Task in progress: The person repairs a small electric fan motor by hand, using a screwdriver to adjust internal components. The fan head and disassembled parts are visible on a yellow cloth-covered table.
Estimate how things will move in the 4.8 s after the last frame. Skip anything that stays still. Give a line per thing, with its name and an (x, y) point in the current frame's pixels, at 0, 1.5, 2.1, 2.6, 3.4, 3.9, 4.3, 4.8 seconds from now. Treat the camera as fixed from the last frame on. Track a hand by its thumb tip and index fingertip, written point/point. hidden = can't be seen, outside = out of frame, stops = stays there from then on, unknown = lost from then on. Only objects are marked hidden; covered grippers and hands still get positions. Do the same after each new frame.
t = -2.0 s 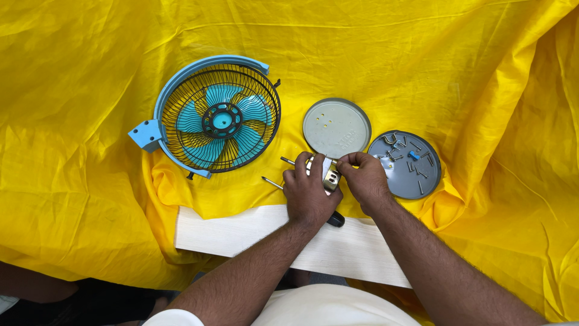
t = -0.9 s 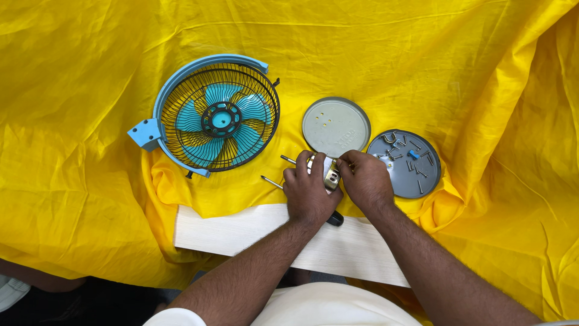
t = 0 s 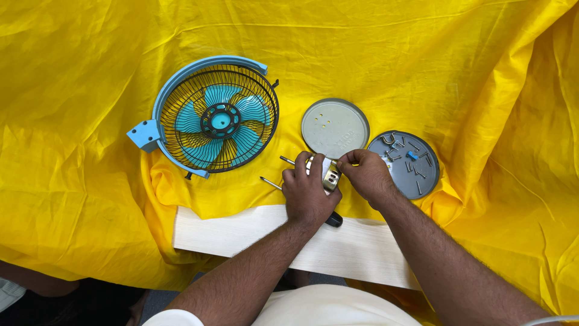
metal fan motor: (321, 171) (322, 175) (322, 180) stops
long thin motor bolt: (342, 163) (341, 168) (336, 172) (338, 172) (341, 176) (343, 180) (342, 182) (347, 186)
left hand: (332, 193)/(319, 158) (333, 198)/(319, 161) (329, 202)/(319, 167) (335, 200)/(320, 172) (332, 204)/(323, 177) (330, 206)/(321, 178) stops
right hand: (340, 165)/(342, 167) (342, 167)/(344, 173) (338, 175)/(342, 181) (337, 172)/(340, 176) (341, 179)/(343, 184) (342, 184)/(343, 187) stops

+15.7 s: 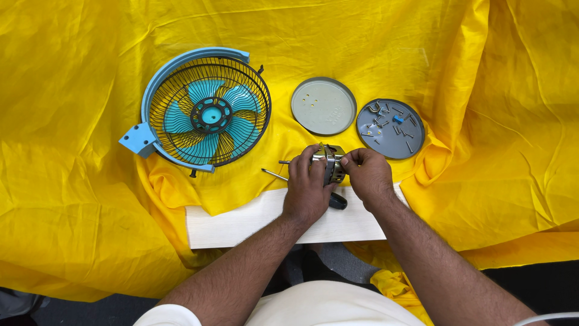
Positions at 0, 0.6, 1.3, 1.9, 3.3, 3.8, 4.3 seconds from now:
left hand: (334, 187)/(322, 159) (337, 182)/(321, 159) (332, 166)/(319, 156) stops

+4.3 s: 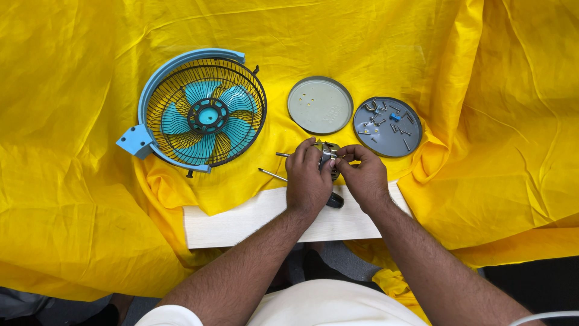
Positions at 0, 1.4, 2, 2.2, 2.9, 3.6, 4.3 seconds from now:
left hand: (329, 163)/(319, 154) (331, 163)/(321, 155) (330, 164)/(320, 156) (330, 164)/(320, 156) (334, 160)/(314, 138) (332, 161)/(317, 151) (329, 161)/(319, 154)

